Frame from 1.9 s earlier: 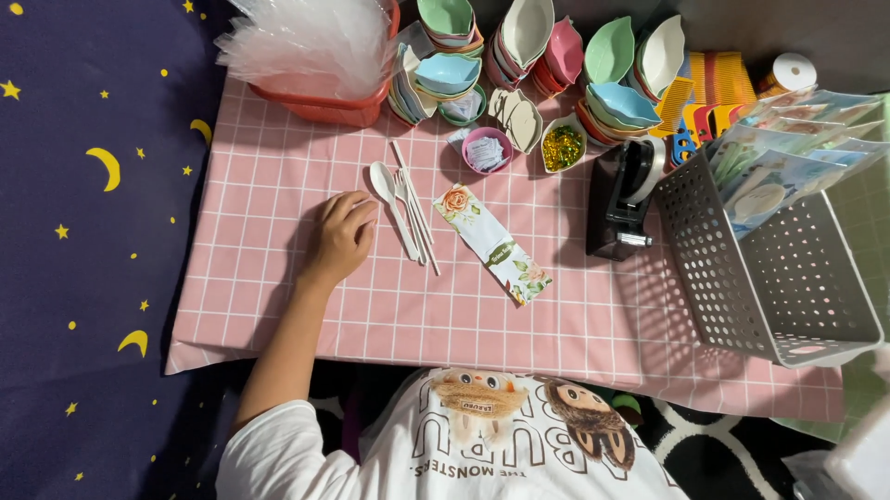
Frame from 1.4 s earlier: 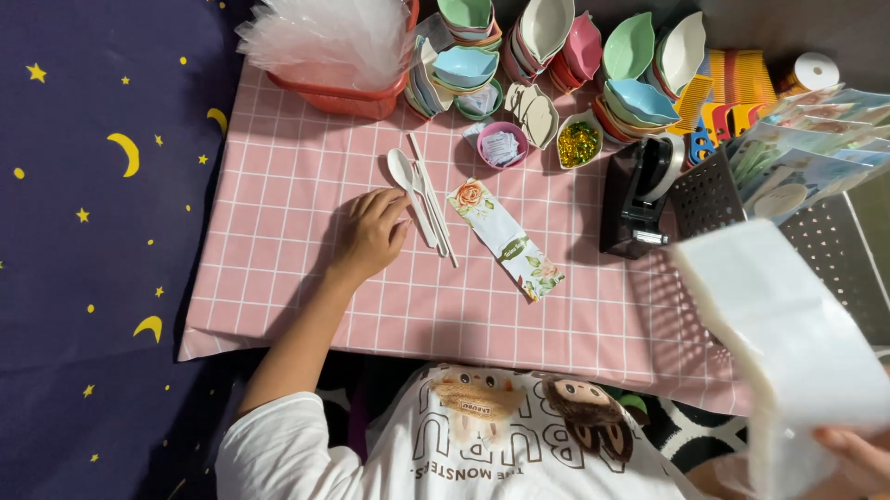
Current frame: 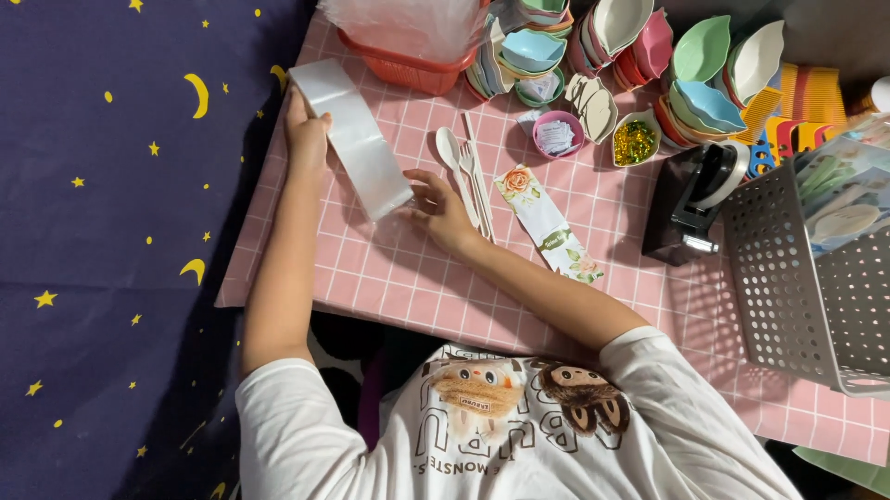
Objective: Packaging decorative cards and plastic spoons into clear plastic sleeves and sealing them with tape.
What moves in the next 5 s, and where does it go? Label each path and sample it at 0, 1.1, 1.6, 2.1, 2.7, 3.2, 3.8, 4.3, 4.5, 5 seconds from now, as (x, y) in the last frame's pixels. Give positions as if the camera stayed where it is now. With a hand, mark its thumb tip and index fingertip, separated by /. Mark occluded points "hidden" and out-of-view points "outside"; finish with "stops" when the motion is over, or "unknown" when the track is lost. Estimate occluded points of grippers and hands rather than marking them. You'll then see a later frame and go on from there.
single clear plastic sleeve: hidden hidden hidden hidden hidden (358, 150) (523, 219) (588, 138) (591, 137) (565, 135)
left hand: (331, 119)/(302, 77) (385, 226)/(378, 211) (380, 213)/(381, 212) (385, 217)/(380, 206) (379, 233)/(354, 185) (395, 226)/(395, 203) (443, 233)/(453, 226) (491, 124)/(496, 121) (495, 118)/(499, 118) (477, 122)/(478, 130)
right hand: (403, 211)/(405, 176) (418, 211)/(407, 182) (402, 242)/(399, 225) (386, 208)/(372, 181) (380, 214)/(375, 197) (392, 218)/(392, 218) (626, 203)/(625, 209) (695, 158)/(691, 158) (692, 159)/(687, 156) (655, 158)/(660, 154)

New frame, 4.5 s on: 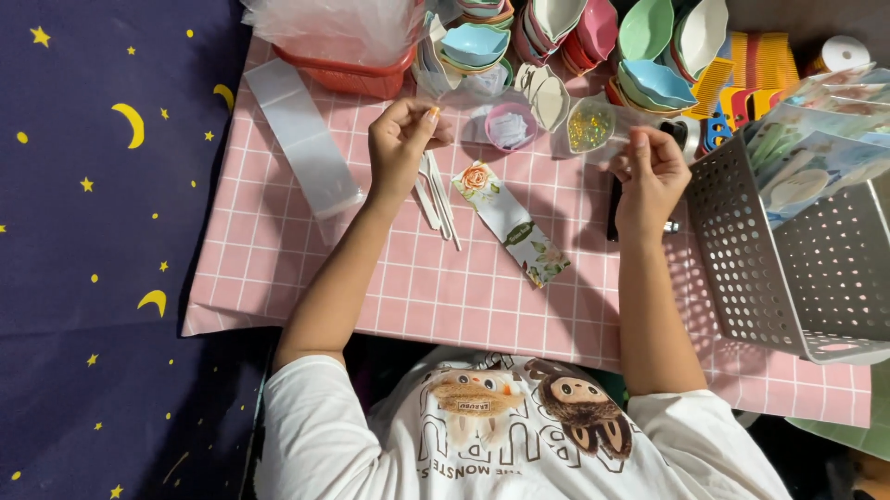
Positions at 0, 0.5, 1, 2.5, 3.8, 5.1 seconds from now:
single clear plastic sleeve: (535, 122) (511, 122) (515, 130) (488, 268) (493, 217) (488, 230)
floral decorative card: (510, 224) (510, 224) (510, 224) (510, 224) (610, 50) (543, 87)
left hand: (434, 113)/(439, 112) (419, 118)/(423, 126) (421, 120)/(422, 138) (486, 198)/(471, 206) (498, 157)/(501, 156) (485, 156)/(486, 157)
right hand: (641, 134)/(636, 131) (606, 137)/(610, 132) (612, 139)/(609, 146) (520, 211)/(516, 204) (585, 100)/(587, 66) (505, 132)/(517, 107)

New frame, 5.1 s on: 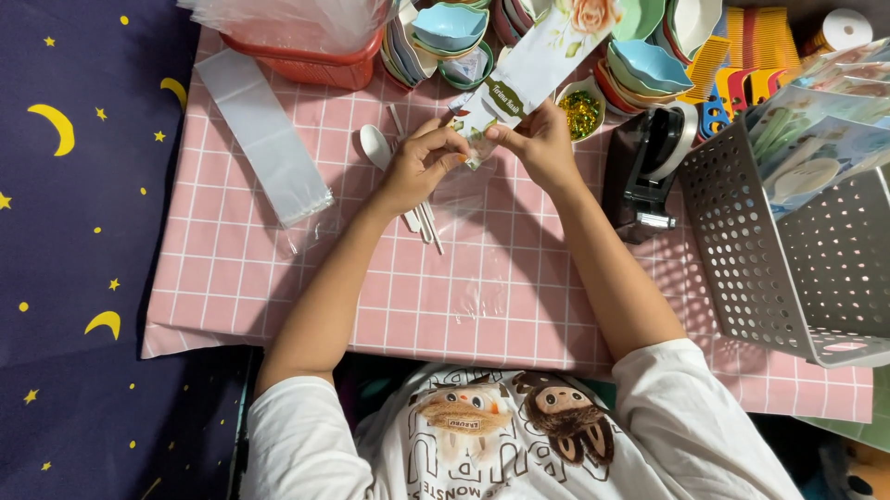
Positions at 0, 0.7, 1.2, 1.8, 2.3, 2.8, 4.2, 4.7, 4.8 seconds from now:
single clear plastic sleeve: (473, 236) (451, 223) (444, 217) (442, 210) (446, 197) (450, 191) (454, 172) (451, 179) (455, 170)
floral decorative card: (528, 76) (542, 75) (531, 82) (512, 91) (514, 95) (497, 100) (456, 164) (452, 177) (456, 167)
left hand: (467, 155)/(468, 156) (457, 140)/(452, 121) (451, 137)/(442, 113) (459, 143)/(430, 93) (467, 164)/(454, 96) (469, 161)/(449, 96) (468, 166)/(448, 100) (470, 164)/(453, 97) (467, 169)/(457, 100)
right hand: (489, 128)/(501, 99) (491, 116)/(502, 107) (479, 125)/(490, 112) (485, 129)/(487, 132) (498, 117)/(501, 114) (505, 113)/(504, 96) (483, 126)/(493, 92) (488, 122)/(496, 110) (500, 113)/(505, 104)

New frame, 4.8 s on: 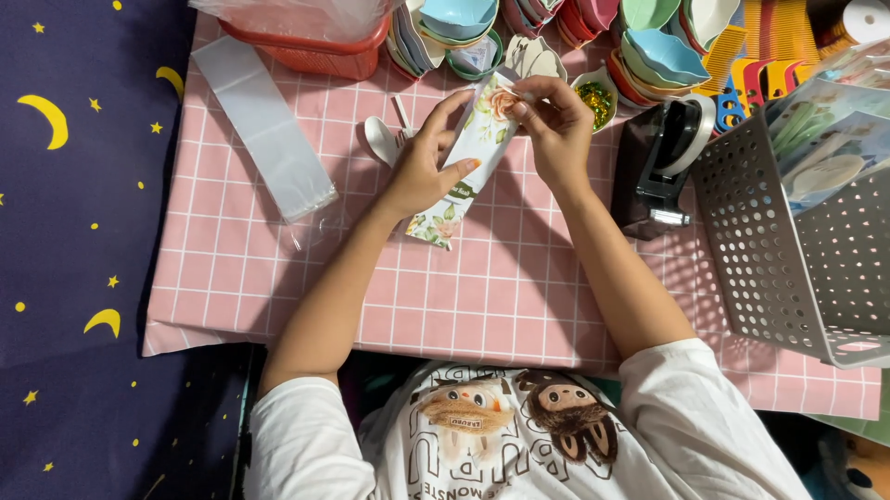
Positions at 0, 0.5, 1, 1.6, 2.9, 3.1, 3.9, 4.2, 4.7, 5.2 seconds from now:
single clear plastic sleeve: (463, 164) (437, 142) (349, 85) (328, 89) (358, 92) (368, 96) (470, 167) (484, 179) (478, 180) (476, 197)
floral decorative card: (464, 161) (435, 146) (350, 88) (331, 92) (359, 98) (369, 102) (470, 170) (480, 189) (475, 190) (474, 206)
white plastic spoon: (385, 149) (385, 149) (385, 149) (385, 149) (422, 171) (426, 174) (732, 1) outside (683, 3) (602, 29)
pair of white chopsticks: (402, 114) (402, 114) (402, 114) (430, 150) (490, 165) stops
left hand: (476, 163)/(467, 92) (432, 144)/(449, 94) (339, 88)/(334, 49) (306, 80)/(300, 44) (351, 82)/(346, 56) (358, 85)/(348, 49) (474, 155)/(479, 118) (486, 169)/(497, 129) (491, 167)/(495, 134) (492, 165)/(496, 140)
right hand: (511, 105)/(517, 96) (556, 76)/(568, 83) (455, 173)/(440, 165) (442, 170)/(439, 161) (415, 155)/(424, 150) (423, 152)/(431, 147) outside outside outside (596, 3)/outside

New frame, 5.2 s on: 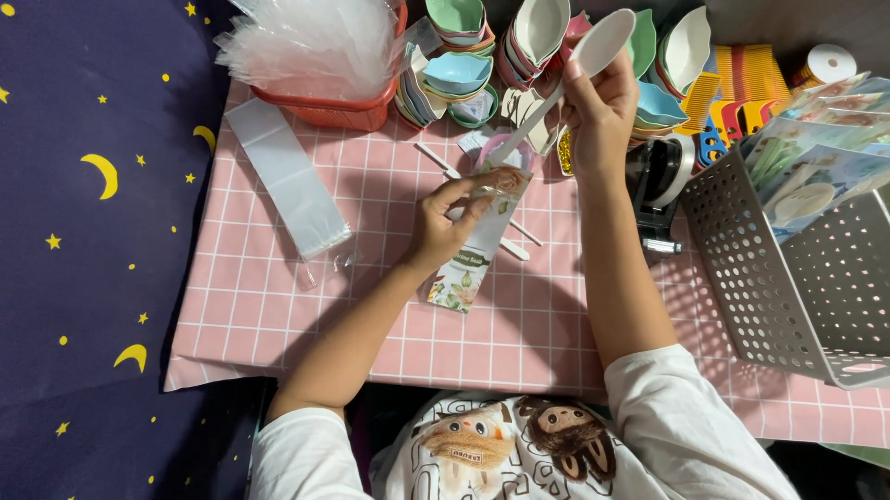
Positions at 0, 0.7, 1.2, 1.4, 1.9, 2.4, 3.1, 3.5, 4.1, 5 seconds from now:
single clear plastic sleeve: (476, 231) (462, 248) (459, 247) (457, 246) (456, 247) (455, 248) (458, 246) (468, 196) (507, 154) (546, 147)
floral decorative card: (474, 239) (461, 256) (458, 252) (456, 251) (455, 252) (453, 253) (457, 251) (466, 201) (505, 160) (542, 152)
white plastic spoon: (563, 87) (565, 87) (558, 93) (561, 91) (561, 93) (536, 108) (494, 147) (516, 126) (552, 120) (561, 134)
left hand: (489, 202)/(491, 179) (476, 188)/(456, 174) (474, 188)/(451, 173) (472, 188)/(450, 174) (474, 191)/(456, 177) (475, 190)/(457, 159) (462, 179)/(445, 151) (478, 191)/(439, 131) (487, 196)/(477, 156) (493, 199)/(509, 170)
right hand: (569, 63)/(572, 51) (565, 68)/(567, 55) (560, 76)/(566, 60) (560, 76)/(568, 57) (557, 78)/(564, 55) (531, 90)/(542, 58) (484, 134)/(499, 90) (510, 122)/(556, 57) (614, 56)/(599, 53) (618, 89)/(608, 74)

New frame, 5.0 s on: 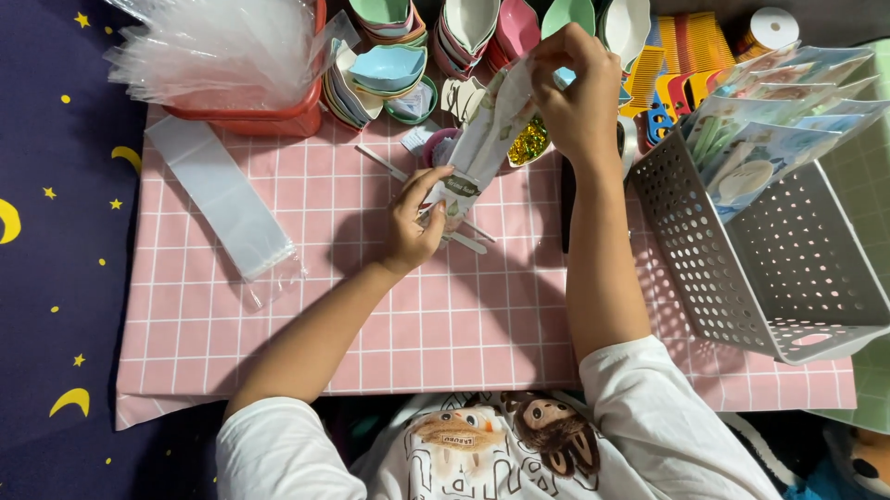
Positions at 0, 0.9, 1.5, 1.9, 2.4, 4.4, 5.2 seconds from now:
single clear plastic sleeve: (481, 143) (469, 139) (457, 137) (390, 101) (330, 89) (481, 147) (479, 145)
floral decorative card: (478, 149) (466, 146) (456, 143) (390, 104) (330, 92) (477, 155) (475, 154)
white plastic spoon: (494, 129) (473, 141) (461, 149) (394, 130) (346, 108) (469, 179) (470, 175)
white plastic fork: (460, 239) (460, 239) (460, 239) (460, 239) hidden (636, 14) (498, 103)
left hand: (436, 201)/(447, 170) (449, 196)/(453, 171) (446, 193)/(446, 166) (383, 165)/(386, 148) (348, 153)/(339, 128) (442, 203)/(453, 186) (450, 205)/(437, 169)
right hand: (548, 76)/(535, 62) (486, 76)/(499, 73) (495, 66)/(503, 65) (524, 39)/(546, 36) (402, 236)/(384, 208) outside (526, 36)/(535, 41)

